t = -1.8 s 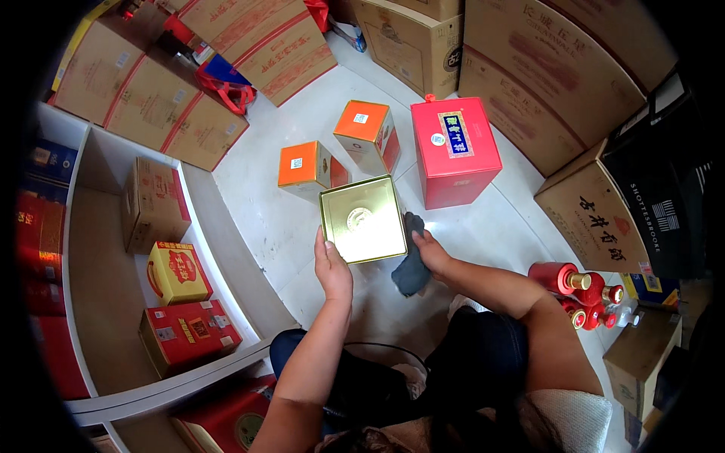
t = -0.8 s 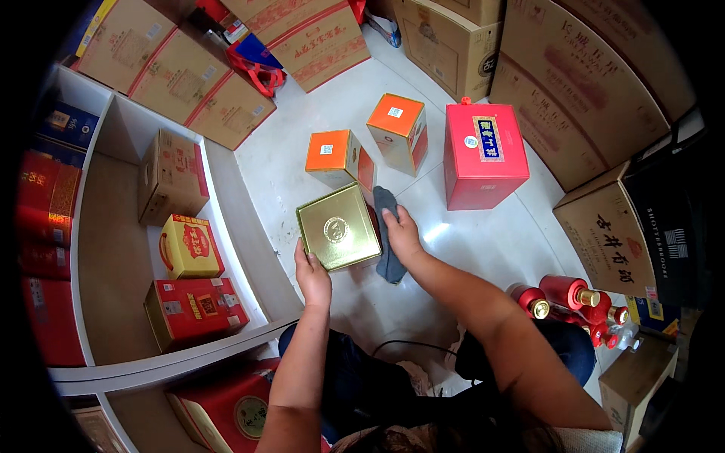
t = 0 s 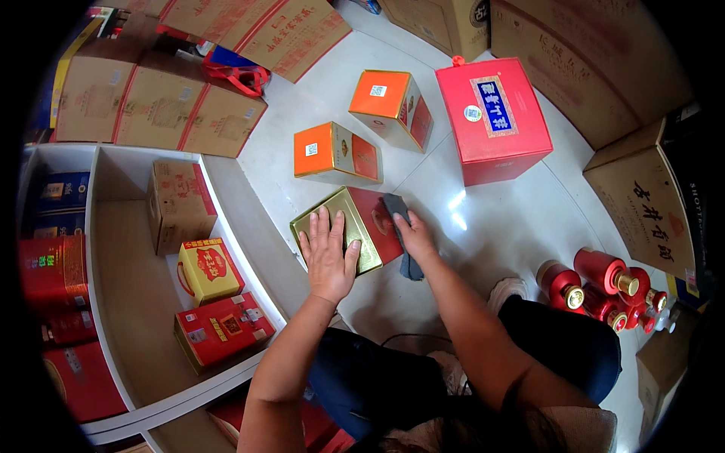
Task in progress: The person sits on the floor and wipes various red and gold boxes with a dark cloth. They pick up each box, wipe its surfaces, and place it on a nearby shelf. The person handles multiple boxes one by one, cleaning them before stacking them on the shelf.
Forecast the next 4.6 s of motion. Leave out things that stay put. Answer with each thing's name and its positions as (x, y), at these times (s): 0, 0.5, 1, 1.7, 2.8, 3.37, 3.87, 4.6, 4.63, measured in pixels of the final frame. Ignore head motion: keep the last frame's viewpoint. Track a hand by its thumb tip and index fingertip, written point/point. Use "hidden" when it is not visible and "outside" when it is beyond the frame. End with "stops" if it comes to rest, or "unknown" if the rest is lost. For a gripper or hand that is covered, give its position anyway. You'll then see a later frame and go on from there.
dark gray cloth: (403, 236) (391, 225) (398, 215) (400, 213) (386, 206) (376, 205) (403, 245) (392, 229) (396, 229)
left hand: (357, 243)/(339, 214) (352, 246)/(335, 217) (350, 247)/(336, 216) (354, 251)/(335, 221) (352, 246)/(336, 216) (352, 245)/(336, 215) (349, 232)/(325, 210) (335, 240)/(319, 213) (335, 239)/(320, 213)
right hand: (397, 217)/(402, 212) (381, 207)/(388, 205) (390, 197)/(396, 198) (393, 196)/(402, 201) (374, 192)/(380, 190) (370, 190)/(371, 187) (408, 214)/(412, 216) (394, 214)/(400, 206) (399, 213)/(403, 207)

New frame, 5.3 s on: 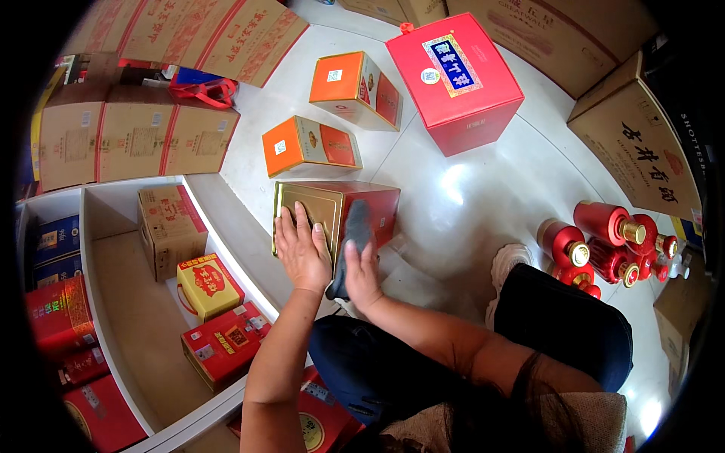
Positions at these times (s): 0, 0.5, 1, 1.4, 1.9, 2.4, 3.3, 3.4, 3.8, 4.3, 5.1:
red liquor tin with gold lid: (334, 222) (336, 221) (335, 221) (335, 220) (334, 216) (336, 206) (336, 234) (338, 238) (336, 247) (329, 225) (333, 227)
dark gray cloth: (352, 243) (388, 247) (392, 207) (370, 257) (363, 216) (395, 217) (403, 244) (405, 245) (365, 209) (383, 211) (344, 184)
right hand: (349, 241)/(366, 220) (394, 212)/(389, 218) (394, 176)/(396, 180) (380, 228)/(382, 227) (359, 217)/(370, 197) (404, 179)/(400, 184) (394, 216)/(399, 217) (396, 218)/(401, 221) (348, 191)/(356, 190) (369, 192)/(377, 190) (324, 186)/(324, 166)

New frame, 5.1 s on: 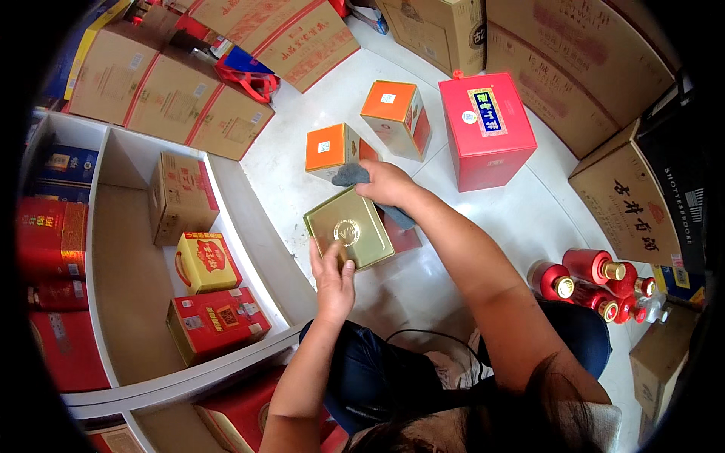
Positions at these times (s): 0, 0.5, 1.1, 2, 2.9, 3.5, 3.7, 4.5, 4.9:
red liquor tin with gold lid: (355, 229) (362, 230) (366, 238) (367, 347) hidden hidden hidden hidden hidden
dark gray cloth: (373, 194) (402, 191) (404, 201) (433, 326) hidden hidden hidden hidden hidden
left hand: (350, 263)/(330, 241) (344, 266)/(349, 263) (350, 273)/(346, 265) (379, 429)/(352, 393) unknown
right hand: (356, 190)/(357, 174) (378, 189)/(368, 176) (386, 197)/(382, 188) (425, 332)/(406, 284) unknown

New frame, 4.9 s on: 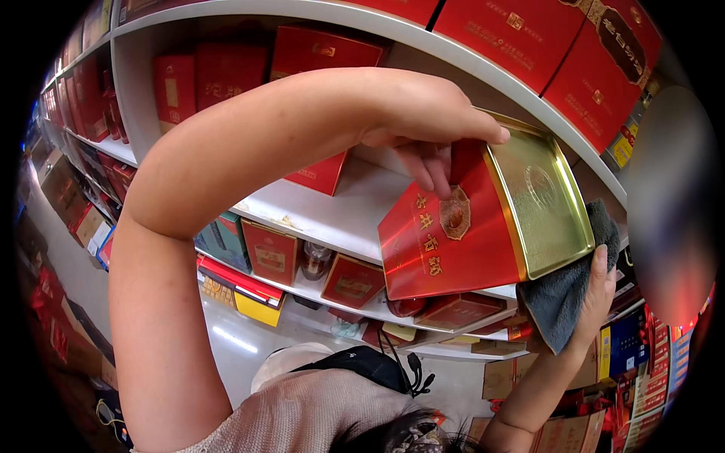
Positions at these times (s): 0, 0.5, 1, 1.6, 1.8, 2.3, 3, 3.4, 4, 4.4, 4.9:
red liquor tin with gold lid: (481, 212) (454, 186) (423, 149) (406, 138) (405, 140) (410, 143) (404, 139) (401, 140) (395, 132) (395, 132) hidden
dark gray cloth: (569, 283) (508, 246) (440, 225) (415, 225) (419, 226) (429, 218) (424, 210) (423, 214) (457, 296) (426, 407) outside
left hand: (509, 140)/(462, 152) (457, 120)/(436, 124) (426, 81)/(409, 82) (402, 139)/(390, 98) (373, 145)/(371, 123) (331, 179)/(334, 161) (319, 198)/(328, 177) (319, 203)/(328, 181) (374, 279)/(390, 267) (408, 360)/(417, 360) (418, 419)/(421, 419)
right hand: (606, 245)/(595, 225) (533, 216)/(530, 199) (438, 199)/(446, 190) (414, 205)/(421, 195) (410, 208)/(429, 196) (419, 195)/(447, 178) (418, 189)/(437, 173) (418, 191)/(436, 175) (457, 284)/(479, 272) (437, 396)/(448, 399) outside

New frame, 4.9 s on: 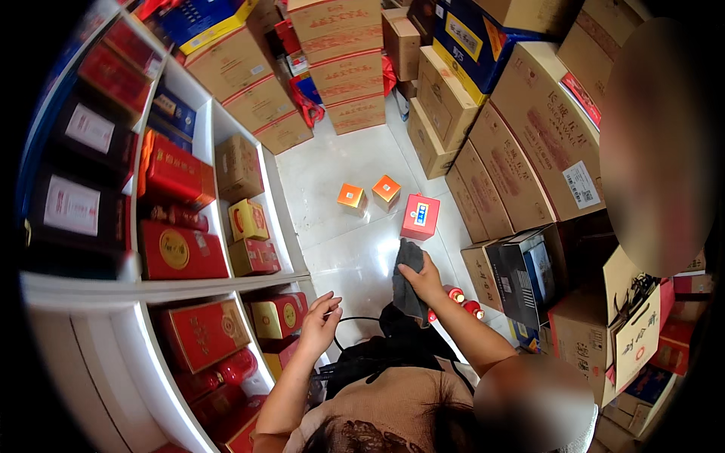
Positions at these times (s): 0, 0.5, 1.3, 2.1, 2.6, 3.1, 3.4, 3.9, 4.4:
dark gray cloth: (409, 282) (436, 277) (433, 229) (425, 226) (433, 221) (435, 220) (434, 216) (434, 219) (426, 219)
left hand: (339, 311)/(340, 301) (373, 265)/(374, 261) (403, 219)/(396, 220) (405, 221)/(403, 219) (408, 218)/(407, 218) (408, 218)/(409, 215) stops
right hand: (400, 267)/(408, 253) (436, 261)/(442, 258) (431, 225)/(444, 220) (412, 228)/(417, 217) (422, 217)/(431, 207) (423, 216)/(432, 206) (424, 212)/(432, 203) (423, 218)/(428, 207) (417, 225)/(417, 213)

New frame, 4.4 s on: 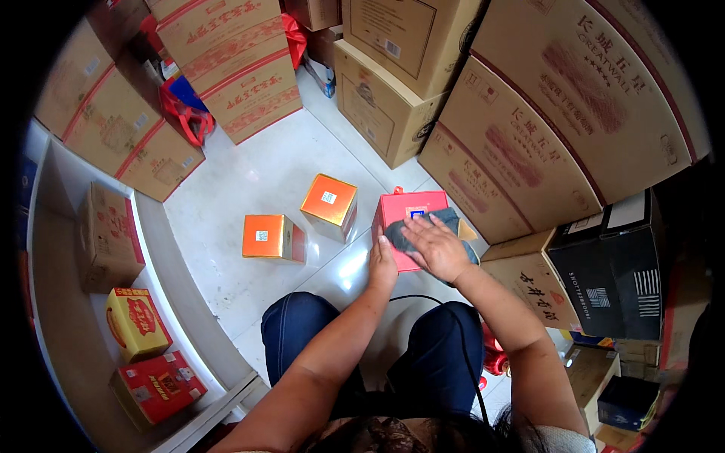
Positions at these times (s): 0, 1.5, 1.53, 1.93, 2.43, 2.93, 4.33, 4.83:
dark gray cloth: (428, 233) (424, 236) (424, 241) (439, 215) (449, 239) (440, 250) (406, 275) (421, 227)
red gift box with blue label: (412, 229) (411, 228) (411, 227) (416, 230) (415, 229) (410, 232) (427, 233) (419, 228)
left hand: (384, 235)/(383, 225) (376, 235)/(381, 225) (374, 235)/(379, 225) (382, 234)/(386, 227) (393, 235)/(379, 227) (382, 234)/(377, 230) (426, 252)/(396, 215) (415, 253)/(396, 217)
right hand: (413, 251)/(408, 226) (404, 245)/(405, 220) (401, 255)/(400, 230) (412, 217)/(418, 194) (447, 217)/(446, 209) (444, 225)/(435, 226) (416, 253)/(411, 256) (427, 213)/(418, 209)

